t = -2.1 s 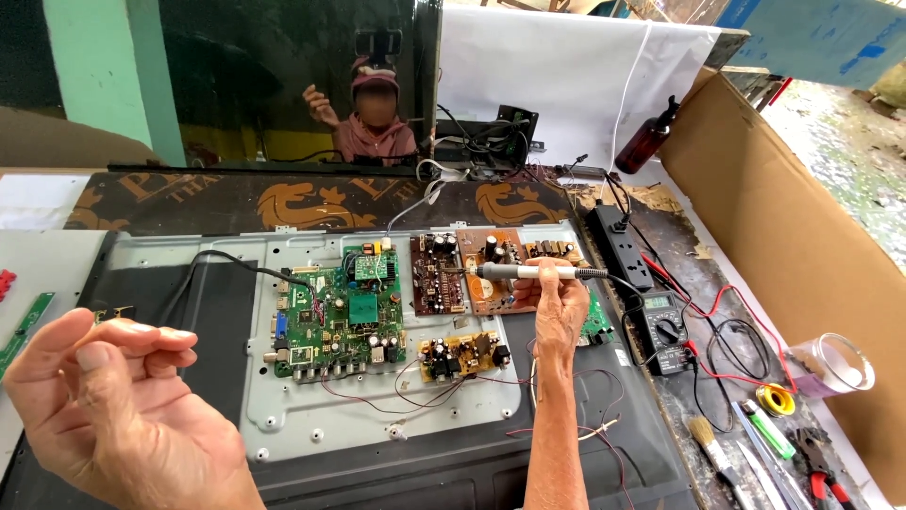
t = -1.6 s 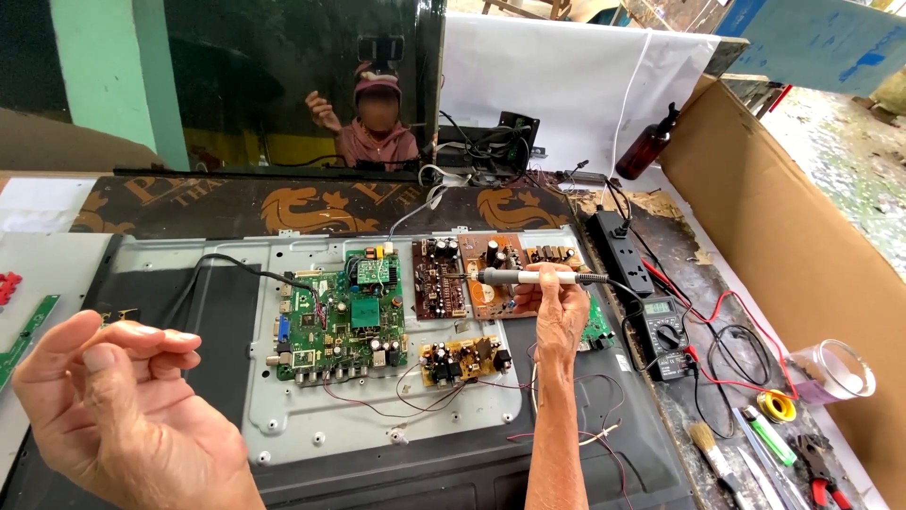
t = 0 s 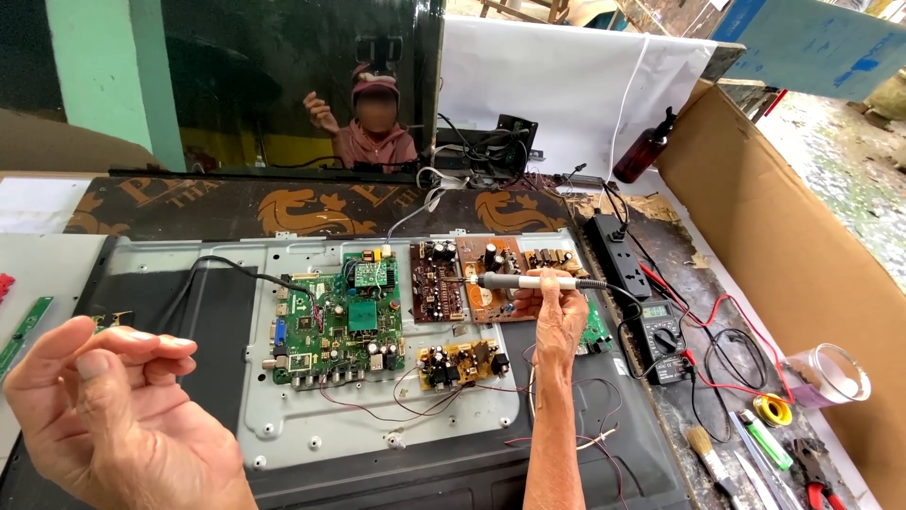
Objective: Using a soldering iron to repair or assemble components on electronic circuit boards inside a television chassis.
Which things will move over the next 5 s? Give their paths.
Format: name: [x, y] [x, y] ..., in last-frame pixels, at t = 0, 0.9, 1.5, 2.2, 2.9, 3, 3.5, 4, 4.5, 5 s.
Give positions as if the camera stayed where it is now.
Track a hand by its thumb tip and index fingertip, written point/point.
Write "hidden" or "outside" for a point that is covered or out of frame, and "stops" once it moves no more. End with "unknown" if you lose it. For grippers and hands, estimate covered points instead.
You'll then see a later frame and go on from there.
grey and white soldering iron: [522, 282] [510, 281] [505, 283] [506, 284] [528, 273] [524, 273] [511, 274] [510, 273] [544, 278] [568, 277]
left hand: [96, 344]/[92, 323] [109, 344]/[100, 323] [109, 341]/[105, 323] [156, 329]/[144, 307] [150, 332]/[140, 311] [145, 330]/[135, 309] [135, 331]/[128, 311] [179, 317]/[175, 299] stops
right hand: [548, 272]/[528, 276] [534, 271]/[515, 276] [526, 273]/[507, 279] [523, 274]/[504, 283] [550, 270]/[533, 270] [545, 272]/[529, 270] [521, 273]/[508, 270] [521, 275]/[510, 270] [566, 273]/[547, 274] [597, 279]/[576, 276]

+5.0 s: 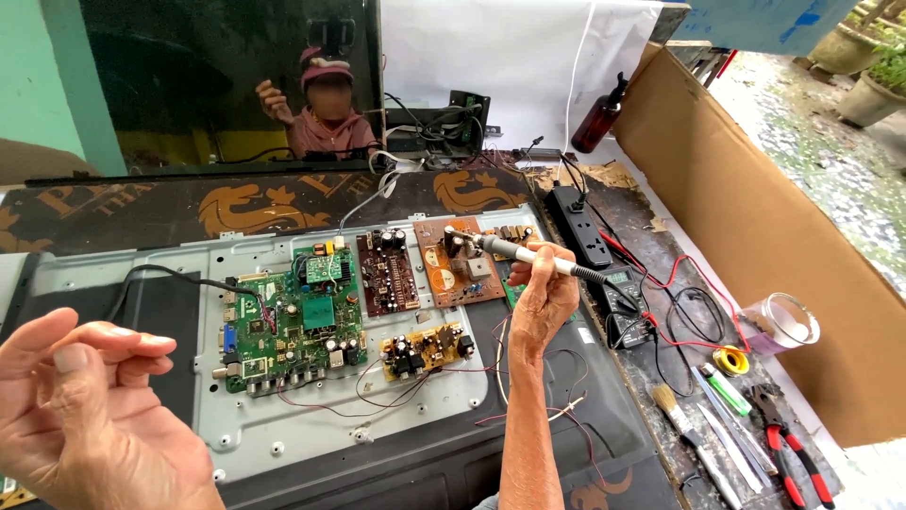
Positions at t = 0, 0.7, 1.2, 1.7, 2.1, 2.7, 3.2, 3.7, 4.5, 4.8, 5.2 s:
grey and white soldering iron: [521, 254] [493, 262] [474, 265] [474, 266] [474, 265] [476, 263] [492, 267] [483, 262] [472, 265] stops
left hand: [79, 341]/[72, 317] [70, 342]/[66, 321] [67, 350]/[61, 327] [60, 352]/[52, 328] [60, 352]/[49, 328] [64, 346]/[60, 325] [56, 346]/[58, 326] [64, 345]/[58, 325] [51, 346]/[52, 329] stops
right hand: [549, 252]/[529, 251] [513, 249]/[494, 256] [485, 252]/[470, 263] [487, 254]/[472, 263] [487, 254]/[473, 265] [496, 251]/[479, 260] [516, 252]/[495, 260] [504, 248]/[487, 258] [496, 250]/[477, 261] stops

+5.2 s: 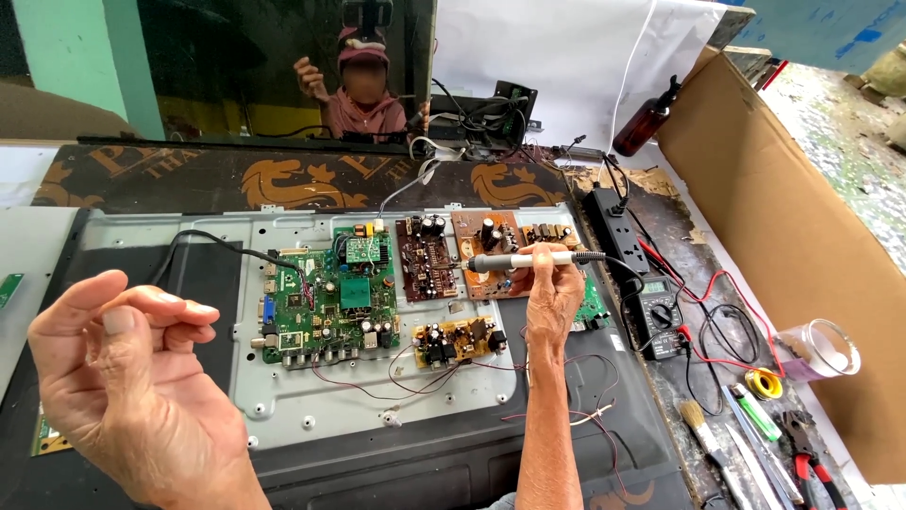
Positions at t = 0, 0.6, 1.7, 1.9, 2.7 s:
grey and white soldering iron: [517, 261] [519, 266] [523, 280] stops
left hand: [126, 303]/[125, 283] [113, 304]/[111, 283] outside unknown
right hand: [542, 248]/[522, 255] [547, 249]/[526, 259] [553, 250]/[534, 270] stops

